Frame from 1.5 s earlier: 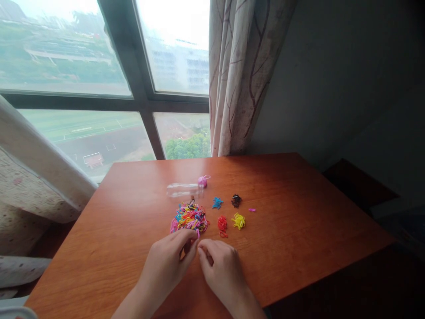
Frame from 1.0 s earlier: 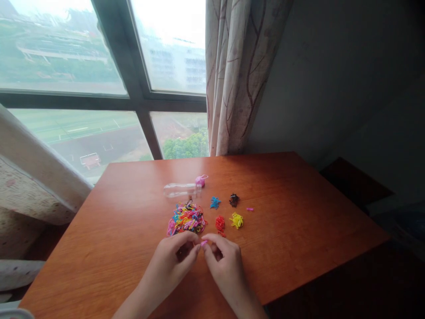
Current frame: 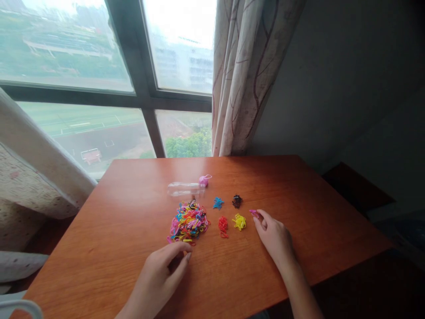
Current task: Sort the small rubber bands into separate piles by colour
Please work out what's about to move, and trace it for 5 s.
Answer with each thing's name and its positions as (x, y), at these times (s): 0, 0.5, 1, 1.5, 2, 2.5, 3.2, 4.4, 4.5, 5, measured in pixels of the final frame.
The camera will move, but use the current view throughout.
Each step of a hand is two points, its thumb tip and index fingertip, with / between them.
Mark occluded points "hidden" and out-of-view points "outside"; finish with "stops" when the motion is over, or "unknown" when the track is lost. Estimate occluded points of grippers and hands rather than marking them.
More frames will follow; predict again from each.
yellow rubber band: (187, 240) (187, 240) (187, 240) (187, 240) (195, 248) (209, 239) (243, 223) hidden hidden hidden
left hand: (186, 256)/(190, 258) (188, 255)/(191, 257) (176, 249)/(179, 245) (181, 246)/(185, 244) (185, 252)/(191, 251) (185, 253)/(191, 250) (186, 251)/(190, 249) (185, 248)/(191, 243) (186, 248)/(191, 245) (193, 242)/(196, 246)
right hand: (257, 219)/(257, 213) (256, 216)/(254, 217) (241, 225)/(236, 222) (208, 251)/(201, 254) (204, 252)/(200, 248) (218, 242)/(213, 241) (246, 225)/(243, 222) (215, 251)/(208, 251) (215, 251)/(208, 252) (215, 251)/(209, 255)

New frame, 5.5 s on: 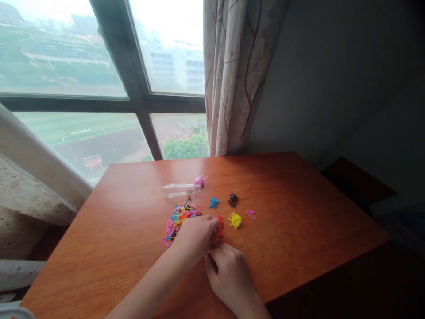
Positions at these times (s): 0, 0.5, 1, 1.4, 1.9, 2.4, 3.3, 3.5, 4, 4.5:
red rubber band: hidden hidden hidden hidden (189, 241) (202, 238) (217, 233) stops
left hand: (213, 229)/(213, 236) (188, 240)/(191, 243) (180, 257)/(184, 258) (179, 255)/(184, 255) (177, 252)/(180, 251) stops
right hand: (213, 255)/(208, 262) (210, 254)/(205, 259) (205, 249)/(202, 253) (194, 240)/(189, 239) (193, 243)/(190, 246) (207, 241)/(202, 244) (224, 231)/(220, 233) (216, 238)/(211, 243) (205, 252)/(200, 259) (205, 253)/(200, 259)

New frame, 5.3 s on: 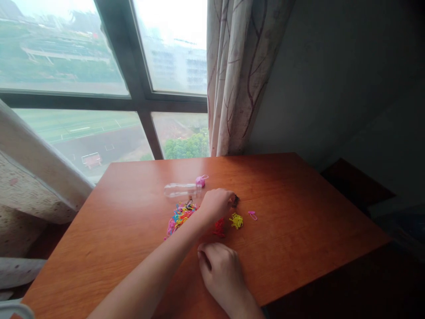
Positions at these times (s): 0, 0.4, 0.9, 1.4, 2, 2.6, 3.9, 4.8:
red rubber band: hidden hidden hidden hidden (185, 243) (186, 243) (217, 235) hidden
blue rubber band: hidden hidden hidden hidden hidden hidden (186, 246) (212, 234)
left hand: (232, 203)/(230, 196) (212, 205)/(214, 205) (187, 235)/(190, 235) (185, 237)/(191, 233) (177, 246)/(179, 246) (176, 249)/(179, 249) (184, 253)/(183, 258) (190, 233)/(196, 236)
right hand: (206, 255)/(199, 258) (206, 254)/(200, 259) (205, 253)/(201, 260) (206, 253)/(202, 260) (203, 252)/(200, 256) (194, 250)/(191, 254) (216, 247)/(208, 248) (213, 251)/(206, 254)

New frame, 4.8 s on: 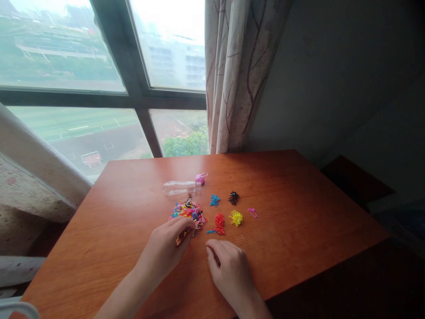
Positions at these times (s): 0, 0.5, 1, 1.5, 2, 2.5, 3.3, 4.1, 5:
blue rubber band: (211, 231) (212, 233) (212, 202) hidden hidden hidden hidden hidden hidden
red rubber band: hidden hidden hidden hidden hidden hidden (194, 240) (217, 230) (216, 230)
pink rubber band: hidden hidden hidden hidden hidden (170, 248) (170, 248) (170, 248) (181, 249)
left hand: (190, 230)/(195, 233) (202, 236)/(206, 237) (205, 205)/(205, 209) (202, 203)/(203, 205) (177, 241)/(187, 239) (162, 246)/(165, 242) (175, 245)/(177, 247) (180, 247)/(183, 246) (177, 249)/(181, 249)
right hand: (212, 248)/(206, 251) (219, 248)/(211, 251) (216, 251)/(207, 253) (215, 251)/(207, 255) (212, 249)/(207, 252) (198, 247)/(193, 247) (202, 242)/(197, 244) (224, 232)/(219, 230) (194, 254)/(189, 261)

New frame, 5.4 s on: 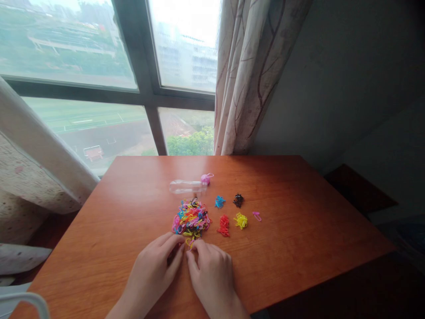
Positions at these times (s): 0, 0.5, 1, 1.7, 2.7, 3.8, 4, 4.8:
pink rubber band: (190, 248) (194, 241) (202, 242) (257, 216) (257, 216) hidden hidden hidden
yellow rubber band: hidden (188, 245) (188, 245) (188, 245) (188, 245) (232, 222) (240, 219) hidden
left hand: (181, 247)/(185, 247) (181, 248)/(185, 248) (181, 246)/(186, 246) (181, 247)/(185, 247) (182, 247)/(186, 247) (226, 224)/(225, 229) (235, 221)/(235, 226) (194, 235)/(199, 235)
right hand: (195, 253)/(192, 253) (196, 249)/(193, 251) (209, 245)/(205, 252) (262, 222)/(261, 223) (224, 241)/(219, 245) (223, 247)/(217, 252) stops

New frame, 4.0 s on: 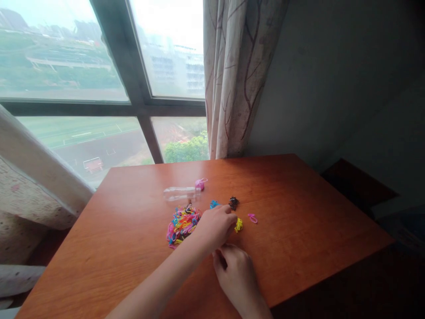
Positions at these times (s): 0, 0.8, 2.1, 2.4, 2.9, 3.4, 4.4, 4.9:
light pink rubber band: (195, 249) (195, 249) (195, 252) (193, 254) (247, 223) (255, 220) stops
left hand: (231, 225)/(231, 230) (189, 243)/(195, 242) (187, 256)/(191, 260) (187, 257)/(191, 261) (185, 257)/(191, 261) (186, 257)/(191, 261) (175, 254)/(178, 252) (176, 253)/(178, 254)
right hand: (220, 253)/(215, 257) (218, 250)/(213, 256) (203, 249)/(197, 251) (202, 253)/(199, 257) (247, 225)/(247, 227) (261, 220)/(259, 221) (219, 251)/(212, 256) (219, 250)/(212, 254)

